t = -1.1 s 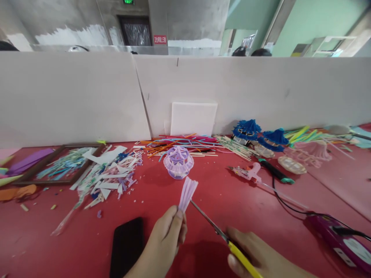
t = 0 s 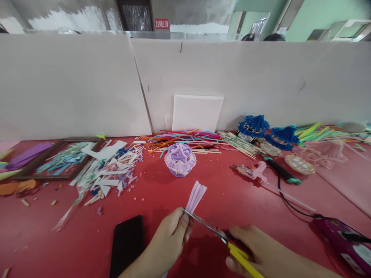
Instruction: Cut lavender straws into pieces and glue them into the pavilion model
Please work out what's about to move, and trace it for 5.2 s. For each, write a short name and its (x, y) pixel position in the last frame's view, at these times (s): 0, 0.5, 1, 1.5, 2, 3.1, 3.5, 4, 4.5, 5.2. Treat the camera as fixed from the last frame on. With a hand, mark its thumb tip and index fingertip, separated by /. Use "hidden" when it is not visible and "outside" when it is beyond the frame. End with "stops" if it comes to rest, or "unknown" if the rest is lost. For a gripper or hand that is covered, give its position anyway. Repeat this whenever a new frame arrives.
scissors with yellow and red handles: (225, 239) (226, 241) (224, 239) (222, 241) (213, 232) (207, 229) (207, 229) (206, 228) (205, 230) (219, 222)
bundle of long lavender straws: (181, 230) (179, 237) (177, 240) (175, 242) (175, 247) (172, 246) (171, 246) (172, 247) (170, 251) (162, 261)
left hand: (191, 210)/(190, 227) (192, 212)/(192, 228) (193, 210)/(191, 224) (194, 213)/(191, 228) (194, 211)/(191, 226) (191, 212)/(187, 224) (190, 211)/(185, 224) (191, 213)/(187, 225) (191, 211)/(187, 226) (182, 212)/(178, 221)
right hand: (225, 263)/(236, 258) (227, 260)/(232, 259) (223, 257)/(237, 267) (222, 255)/(236, 268) (212, 249)/(241, 262) (207, 243)/(236, 262) (210, 244)/(235, 261) (222, 255)/(237, 260) (221, 244)/(234, 257) (223, 240)/(236, 243)

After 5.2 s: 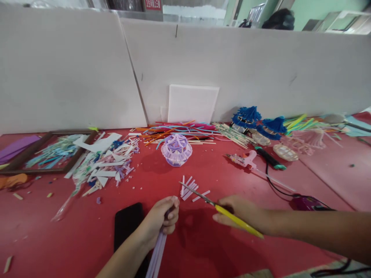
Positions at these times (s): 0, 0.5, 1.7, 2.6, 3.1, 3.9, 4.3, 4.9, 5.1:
scissors with yellow and red handles: (213, 204) (228, 179) stops
bundle of long lavender straws: (161, 240) (158, 235) (170, 243) (170, 232) (166, 237) (165, 240) stops
left hand: (179, 198)/(175, 206) (175, 189)/(172, 195) (178, 188)/(177, 194) (170, 187)/(170, 191) (183, 196)/(180, 206) (188, 203)/(187, 214) (187, 205)/(183, 217) (186, 197)/(185, 211) (188, 198)/(183, 216)
right hand: (216, 219)/(227, 220) (235, 188)/(235, 189) (177, 198)/(177, 199) (170, 215)/(165, 209) (180, 198)/(175, 193) (180, 199)/(184, 208) (182, 205)/(180, 205) (183, 195)/(186, 204) (185, 193)/(187, 201)

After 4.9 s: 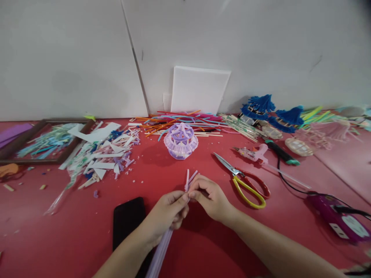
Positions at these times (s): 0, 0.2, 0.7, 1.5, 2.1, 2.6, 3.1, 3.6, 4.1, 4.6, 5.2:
bundle of long lavender straws: (165, 238) (165, 240) (177, 232) (191, 224) (193, 221) (190, 223) (192, 227) (193, 230) (196, 229) (198, 227) (189, 215)
left hand: (192, 193)/(189, 207) (193, 194)/(188, 213) (182, 187)/(183, 197) (174, 183)/(174, 182) (173, 181)/(175, 181) (174, 181)/(173, 182) (176, 181)/(175, 181) (180, 183)/(180, 179) (185, 190)/(176, 192) (191, 199)/(195, 186) (187, 193)/(183, 176)
right hand: (188, 190)/(191, 199) (190, 188)/(192, 196) (198, 181)/(188, 192) (181, 201)/(178, 210) (176, 199)/(182, 219) (181, 192)/(181, 212) (178, 195)/(177, 207) (178, 197)/(179, 212) (182, 194)/(182, 207) (184, 190)/(186, 204) (235, 184)/(232, 183)

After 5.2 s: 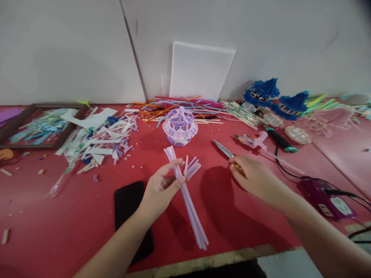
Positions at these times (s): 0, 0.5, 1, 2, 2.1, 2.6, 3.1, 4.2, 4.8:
scissors with yellow and red handles: (233, 158) (236, 164) (236, 199) (227, 204) (227, 203) (224, 201) (223, 200) (235, 167) (235, 172)
bundle of long lavender straws: (187, 197) (189, 210) (189, 217) (188, 219) (188, 218) (188, 220) (187, 222) (185, 224) (187, 217)
bunch of short lavender straw pieces: hidden hidden hidden hidden hidden hidden hidden (187, 175) (193, 185)
left hand: (185, 177)/(181, 161) (192, 186)/(191, 168) (195, 194)/(194, 173) (200, 204)/(200, 182) (200, 204)/(201, 183) (200, 204)/(202, 182) (200, 204)/(201, 181) (195, 196)/(194, 169) (200, 211)/(203, 194)
right hand: (232, 169)/(229, 169) (252, 179)/(252, 176) (239, 215)/(248, 212) (233, 221)/(245, 219) (232, 222)/(247, 219) (228, 220)/(243, 216) (225, 216)/(240, 215) (226, 165)/(223, 168) (195, 177)/(187, 183)

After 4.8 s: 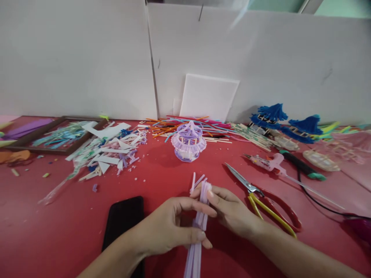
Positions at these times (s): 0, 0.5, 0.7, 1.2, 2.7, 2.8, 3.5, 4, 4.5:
bundle of long lavender straws: (195, 249) (195, 240) (196, 242) (198, 241) (195, 231) (196, 216) (189, 226) (188, 219) (185, 239)
bunch of short lavender straw pieces: (205, 195) (201, 188) (201, 189) (207, 185) stops
single short lavender straw piece: hidden hidden hidden hidden (208, 212) (211, 206) (213, 215) (225, 209) (237, 210)
left hand: (211, 240)/(215, 218) (202, 205)/(191, 178) (201, 202)/(190, 179) (201, 199)/(188, 181) (188, 189)/(175, 163) (191, 190)/(187, 177) (192, 195)/(190, 189) (195, 196)/(194, 191) (205, 205)/(204, 220)
right hand: (205, 192)/(195, 201) (213, 185)/(199, 180) (210, 186)/(193, 179) (218, 177)/(202, 173) (189, 208)/(191, 225) (189, 200)/(194, 217) (188, 210)/(204, 230) (195, 202)/(201, 214) (206, 195)/(197, 189)

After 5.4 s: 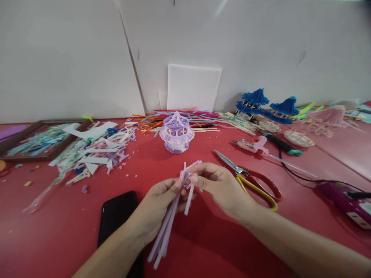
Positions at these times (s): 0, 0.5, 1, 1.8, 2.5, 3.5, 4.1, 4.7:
bundle of long lavender straws: (169, 217) (169, 224) (167, 231) (163, 235) (181, 220) (199, 179) (186, 228) (194, 226)
single short lavender straw piece: (189, 199) (181, 201) (185, 201) hidden hidden hidden hidden hidden
left hand: (188, 181)/(187, 190) (189, 186)/(189, 194) (191, 191)/(201, 196) (193, 200)/(199, 215) (197, 198)/(201, 214) (181, 178)/(192, 203) (199, 197)/(199, 193) (197, 205)/(199, 204)
right hand: (190, 178)/(189, 174) (186, 181)/(193, 178) (190, 179)/(182, 177) (195, 198)/(188, 200) (197, 175)/(196, 184) (216, 147)/(216, 154) (194, 178)/(196, 189) (198, 175)/(199, 187)

